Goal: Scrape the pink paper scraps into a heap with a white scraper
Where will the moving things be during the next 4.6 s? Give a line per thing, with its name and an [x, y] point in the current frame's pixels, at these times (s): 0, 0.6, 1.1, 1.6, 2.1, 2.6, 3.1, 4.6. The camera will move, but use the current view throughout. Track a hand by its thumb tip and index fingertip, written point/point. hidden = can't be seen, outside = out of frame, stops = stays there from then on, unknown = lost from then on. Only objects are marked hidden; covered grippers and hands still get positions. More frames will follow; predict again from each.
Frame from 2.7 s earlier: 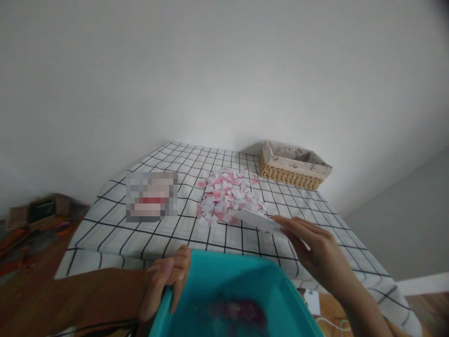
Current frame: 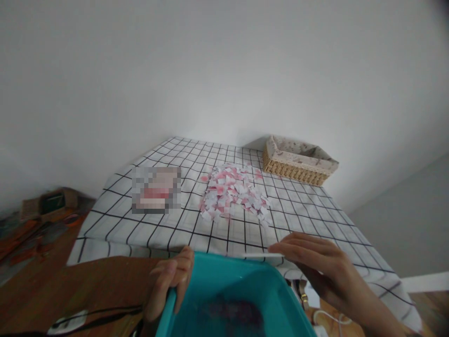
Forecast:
white flat scraper: [261, 256] [253, 219] [248, 214] [237, 207] [235, 211] [242, 212] [241, 218] [255, 222]
teal plastic basin: [234, 303] [235, 301] [236, 297] [234, 294] [234, 294] [235, 293] [234, 293] [236, 298]
left hand: [176, 261]/[174, 316] [165, 257]/[165, 320] [177, 248]/[174, 305] [177, 248]/[173, 302] unknown
right hand: [296, 259]/[270, 253] [286, 227]/[267, 220] [274, 220]/[257, 211] [264, 213]/[246, 204] [268, 212]/[246, 210] [274, 217]/[255, 214] [274, 221]/[254, 218] [282, 232]/[264, 226]

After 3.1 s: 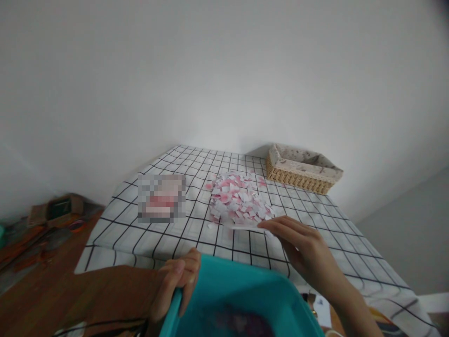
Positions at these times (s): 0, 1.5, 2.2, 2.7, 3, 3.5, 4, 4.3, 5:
white flat scraper: [247, 227] [260, 232] [275, 227] [261, 218] [227, 215] [230, 210] [236, 204] [258, 212] [276, 214]
teal plastic basin: [241, 308] [243, 313] [245, 319] [245, 302] [244, 301] [244, 298] [244, 296] [244, 297] [245, 300]
left hand: [183, 260]/[180, 319] [184, 268]/[181, 328] [183, 270]/[180, 333] [183, 255]/[179, 314] stops
right hand: [280, 232]/[260, 228] [288, 243]/[270, 237] [303, 238]/[290, 230] [286, 222]/[273, 214] [259, 217]/[240, 216] [261, 212]/[242, 212] [265, 206]/[246, 203] [285, 217]/[270, 214] [297, 219]/[283, 213]

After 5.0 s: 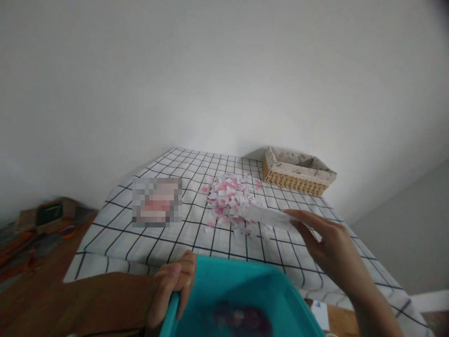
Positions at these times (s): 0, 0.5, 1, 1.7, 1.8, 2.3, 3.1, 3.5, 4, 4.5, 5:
white flat scraper: [271, 217] [266, 219] [267, 221] [276, 227] [272, 226] [234, 227] [245, 226] [235, 225] [233, 222] [239, 228] [266, 236]
teal plastic basin: [241, 305] [240, 306] [240, 306] [240, 308] [240, 307] [241, 308] [240, 309] [240, 309] [240, 309] [239, 311] [237, 320]
left hand: [179, 263]/[176, 322] [180, 264]/[176, 321] [180, 261]/[177, 318] [178, 263]/[177, 319] [178, 263]/[177, 320] [179, 265]/[175, 325] [179, 268]/[172, 324] [181, 271]/[171, 327] [182, 269]/[171, 325] [182, 275]/[175, 331] [188, 290]/[180, 322]
right hand: [292, 222]/[278, 216] [289, 222]/[277, 216] [290, 225]/[278, 220] [297, 231]/[286, 225] [292, 229]/[281, 224] [262, 231]/[243, 226] [276, 230]/[260, 225] [263, 228]/[247, 223] [261, 225]/[243, 222] [266, 229]/[249, 226] [289, 242]/[280, 233]

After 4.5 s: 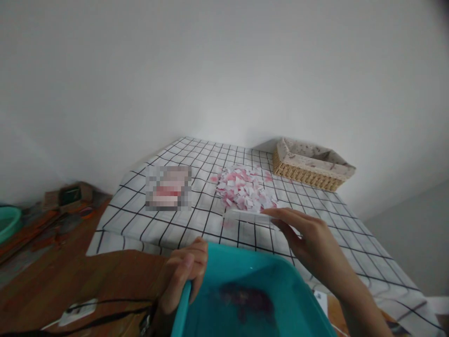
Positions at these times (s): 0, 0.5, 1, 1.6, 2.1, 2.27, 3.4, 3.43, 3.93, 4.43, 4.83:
white flat scraper: [249, 217] [277, 227] [277, 224] [278, 224] [278, 227] [278, 227] [281, 222] [284, 221] [264, 218] [251, 220] [251, 221]
teal plastic basin: [249, 294] [247, 302] [247, 306] [249, 305] [247, 305] [247, 305] [247, 304] [247, 304] [236, 288] [232, 289] [235, 294]
left hand: [194, 256]/[187, 305] [200, 270]/[191, 298] [201, 271]/[191, 298] [205, 278]/[196, 299] [204, 279]/[195, 300] [204, 279]/[195, 300] [202, 275]/[195, 299] [201, 275]/[194, 299] [177, 262]/[179, 296] [173, 250]/[172, 293] [177, 241]/[172, 291]
right hand: [277, 219]/[260, 215] [301, 234]/[292, 225] [300, 230]/[292, 222] [302, 231]/[293, 222] [301, 234]/[294, 225] [303, 234]/[296, 225] [304, 231]/[299, 221] [306, 230]/[301, 221] [286, 224]/[276, 217] [275, 228]/[260, 222] [275, 230]/[260, 224]

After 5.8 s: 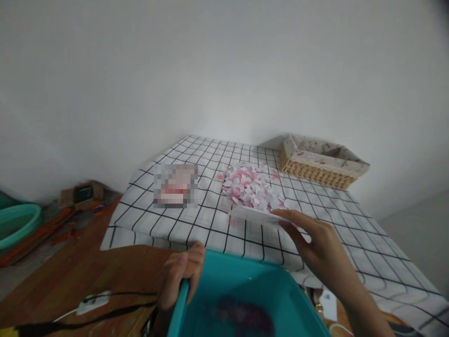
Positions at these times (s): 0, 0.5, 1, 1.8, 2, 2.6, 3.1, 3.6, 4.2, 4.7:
white flat scraper: [257, 216] [282, 216] [271, 202] [256, 202] [252, 207] [281, 212] [277, 214] [272, 217] [281, 219] [274, 219]
teal plastic basin: [246, 301] [247, 301] [252, 285] [252, 286] [253, 285] [252, 287] [253, 288] [253, 287] [253, 290] [247, 297]
left hand: [188, 251]/[187, 302] [181, 246]/[180, 304] [189, 238]/[190, 288] [190, 241]/[189, 288] [189, 240]/[189, 287] [191, 240]/[190, 289] [191, 238]/[190, 289] [193, 241]/[191, 292] [191, 238]/[190, 288] [186, 258]/[186, 307]
right hand: [281, 222]/[268, 218] [306, 219]/[295, 212] [294, 208]/[282, 202] [282, 207]/[267, 201] [281, 212]/[262, 208] [306, 219]/[292, 211] [302, 219]/[286, 213] [303, 225]/[286, 217] [304, 224]/[289, 216] [299, 225]/[285, 218]

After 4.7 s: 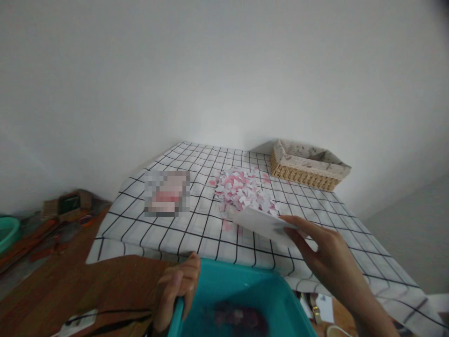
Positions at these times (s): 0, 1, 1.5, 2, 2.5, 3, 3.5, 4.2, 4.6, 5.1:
white flat scraper: [265, 225] [281, 230] [261, 229] [264, 227] [259, 241] [267, 251] [271, 236] [277, 240] [272, 246] [277, 244]
left hand: [179, 269]/[180, 320] [176, 264]/[178, 322] [179, 257]/[181, 314] [182, 266]/[181, 321] [177, 266]/[181, 319] [179, 267]/[180, 320] [178, 266]/[181, 320] [178, 266]/[182, 320] [175, 266]/[180, 322] [178, 261]/[179, 317]
right hand: [289, 230]/[276, 223] [308, 236]/[295, 231] [284, 232]/[269, 230] [289, 231]/[276, 226] [286, 243]/[270, 240] [293, 253]/[279, 254] [294, 242]/[282, 237] [299, 243]/[287, 239] [298, 250]/[284, 245] [301, 244]/[286, 238]

